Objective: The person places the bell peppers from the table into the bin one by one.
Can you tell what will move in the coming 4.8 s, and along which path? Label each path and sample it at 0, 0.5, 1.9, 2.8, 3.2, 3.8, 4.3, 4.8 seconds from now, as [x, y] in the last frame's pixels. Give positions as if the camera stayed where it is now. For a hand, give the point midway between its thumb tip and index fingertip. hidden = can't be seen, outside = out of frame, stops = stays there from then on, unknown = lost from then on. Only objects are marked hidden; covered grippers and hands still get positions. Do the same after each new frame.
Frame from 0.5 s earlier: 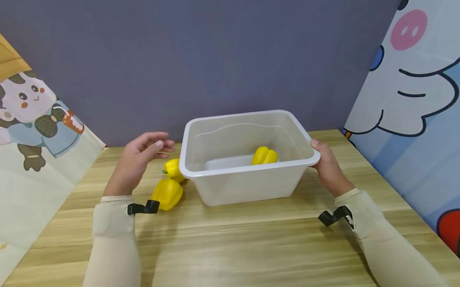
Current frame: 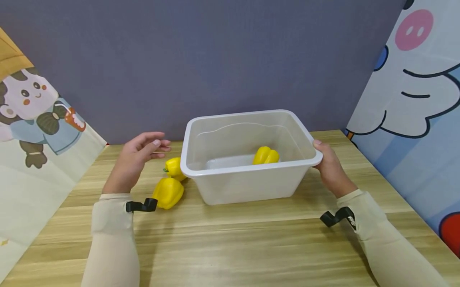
left hand: [162, 138] [166, 146] [173, 172] [172, 184] [171, 185] stops

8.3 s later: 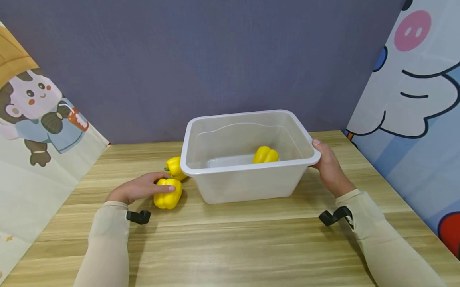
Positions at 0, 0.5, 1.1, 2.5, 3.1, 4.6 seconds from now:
yellow bell pepper: [167, 194] [168, 194] [169, 193] [171, 192] [171, 189] [170, 182]

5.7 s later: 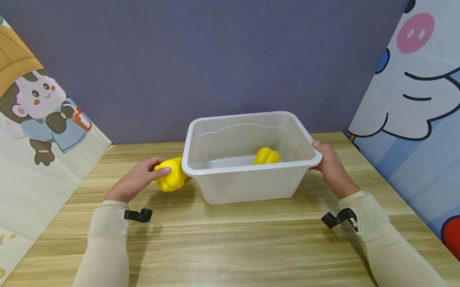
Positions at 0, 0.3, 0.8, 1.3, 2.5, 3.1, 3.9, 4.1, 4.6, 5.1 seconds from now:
yellow bell pepper: [170, 175] [170, 174] [170, 173] [170, 173] [170, 172] [169, 168] [167, 162] [166, 161] [162, 155] [161, 154]
left hand: [170, 170] [170, 169] [170, 168] [171, 167] [170, 167] [168, 163] [165, 156] [164, 155] [160, 149] [157, 147]

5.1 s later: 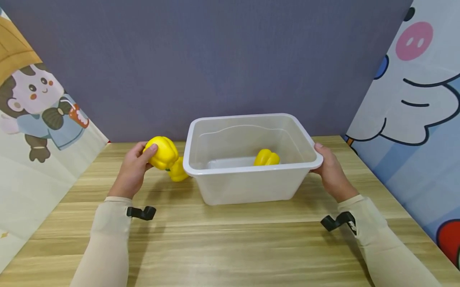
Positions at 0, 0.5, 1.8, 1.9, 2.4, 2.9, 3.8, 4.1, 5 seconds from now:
yellow bell pepper: [161, 153] [160, 152] [161, 147] [161, 147] [162, 146] [159, 144] [164, 137] [168, 136] [174, 132]
left hand: [158, 146] [157, 145] [155, 140] [156, 140] [156, 138] [153, 136] [158, 128] [162, 128] [169, 123]

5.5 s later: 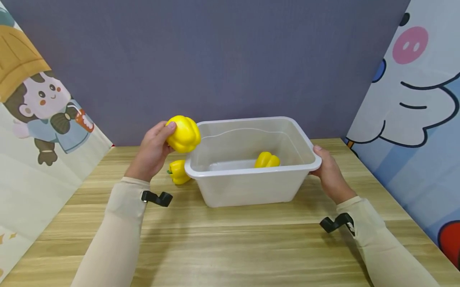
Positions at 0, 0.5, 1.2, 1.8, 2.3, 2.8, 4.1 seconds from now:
yellow bell pepper: [183, 134] [187, 134] [192, 133] [194, 132] [199, 131] [201, 132] [213, 127]
left hand: [178, 125] [183, 125] [189, 124] [192, 124] [199, 123] [203, 124] [217, 119]

